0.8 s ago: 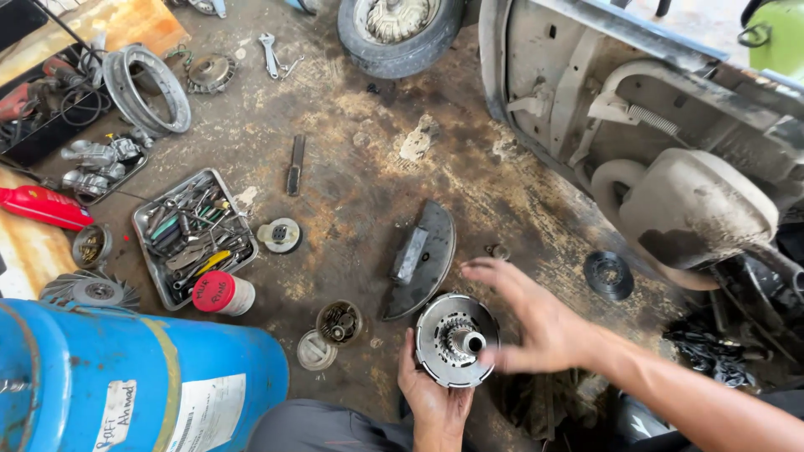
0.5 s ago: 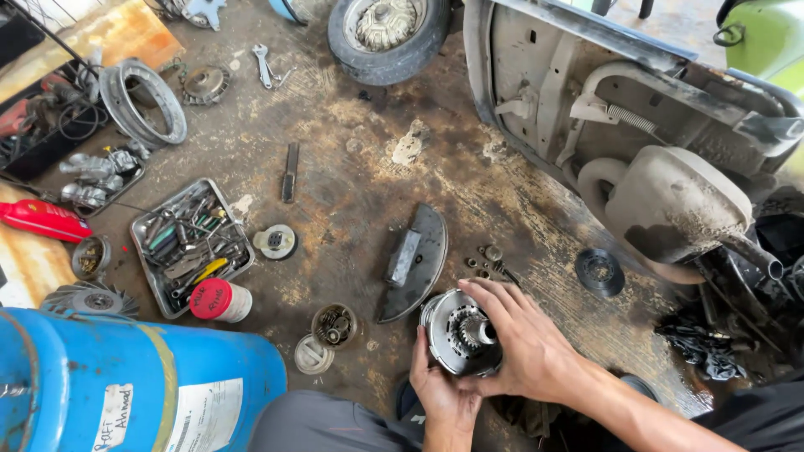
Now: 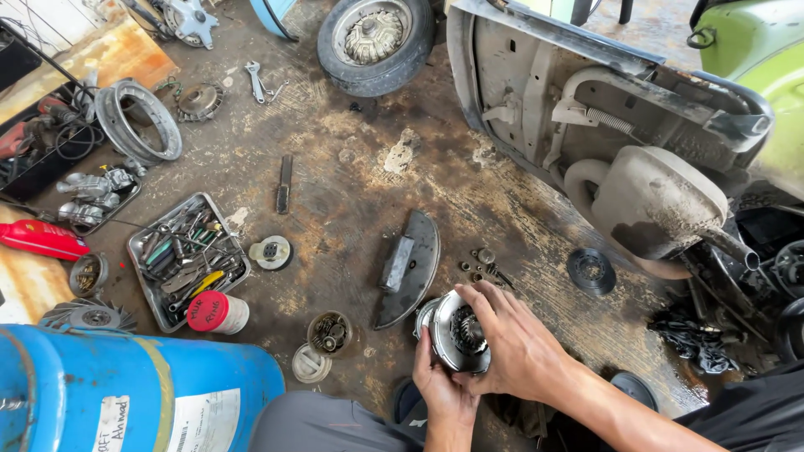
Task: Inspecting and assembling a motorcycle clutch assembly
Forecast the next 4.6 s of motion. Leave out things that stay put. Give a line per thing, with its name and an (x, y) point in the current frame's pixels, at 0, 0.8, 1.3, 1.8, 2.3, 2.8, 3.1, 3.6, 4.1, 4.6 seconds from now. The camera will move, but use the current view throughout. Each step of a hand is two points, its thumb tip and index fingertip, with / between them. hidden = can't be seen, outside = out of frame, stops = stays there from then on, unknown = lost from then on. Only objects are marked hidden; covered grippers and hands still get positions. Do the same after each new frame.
round metal clutch assembly with geared hub: (452, 333) (402, 342) (405, 341) (423, 342) (429, 345) (431, 346) (431, 345) (429, 344) (398, 342) (405, 344)
dark clutch friction ring: (462, 331) (447, 321) (444, 322) hidden hidden hidden hidden hidden hidden hidden
shiny slotted steel clutch plate: (432, 338) (404, 343) (409, 342) (426, 341) (430, 345) (433, 344) (434, 346) (435, 348) (464, 297) (449, 322)
brown cork clutch friction ring: hidden hidden hidden hidden hidden hidden hidden (426, 342) (398, 342) (405, 344)
left hand: (423, 332)/(446, 309) (361, 353)/(378, 329) (365, 351)/(380, 330) (380, 349)/(397, 327) (387, 347)/(409, 323) (388, 346)/(413, 320) (388, 346)/(412, 324) (383, 345)/(407, 318) (361, 355)/(374, 334) (364, 352)/(377, 335)
right hand: (468, 388)/(461, 285) (468, 297)/(456, 300) (463, 320)/(472, 315) (446, 378)/(421, 288) (436, 365)/(435, 309) (452, 368)/(442, 310) (462, 343)/(449, 315) (454, 326)/(447, 325) (486, 275)/(477, 275) (474, 312)/(471, 314)

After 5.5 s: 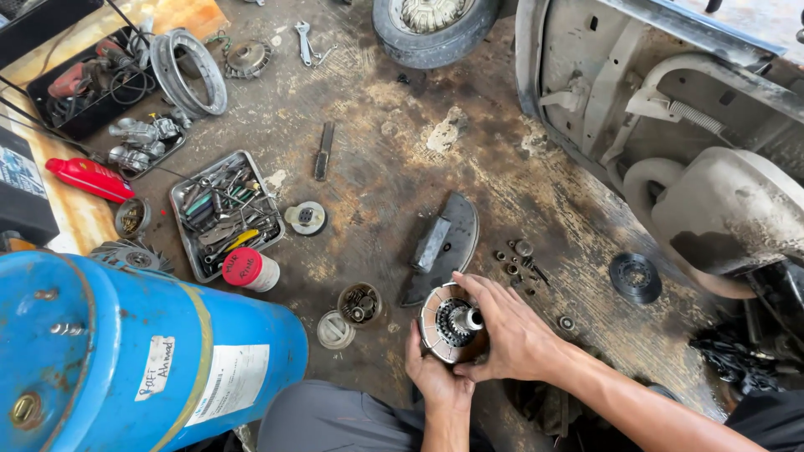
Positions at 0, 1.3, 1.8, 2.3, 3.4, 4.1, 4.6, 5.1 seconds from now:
round metal clutch assembly with geared hub: (454, 324) (436, 319) (425, 322) (423, 326) (449, 327) stops
brown cork clutch friction ring: (454, 323) (509, 287) (488, 311) (468, 306) hidden hidden hidden hidden
left hand: (414, 326)/(441, 303) (397, 325)/(414, 305) (386, 330)/(399, 313) (384, 334)/(401, 315) (406, 325)/(426, 305) (408, 324)/(431, 300) stops
right hand: (467, 377)/(460, 274) (509, 285)/(495, 253) (493, 345)/(482, 289) (476, 342)/(464, 299) (466, 306)/(458, 289) (463, 299)/(465, 296) (465, 296)/(470, 295) (470, 298)/(470, 298)

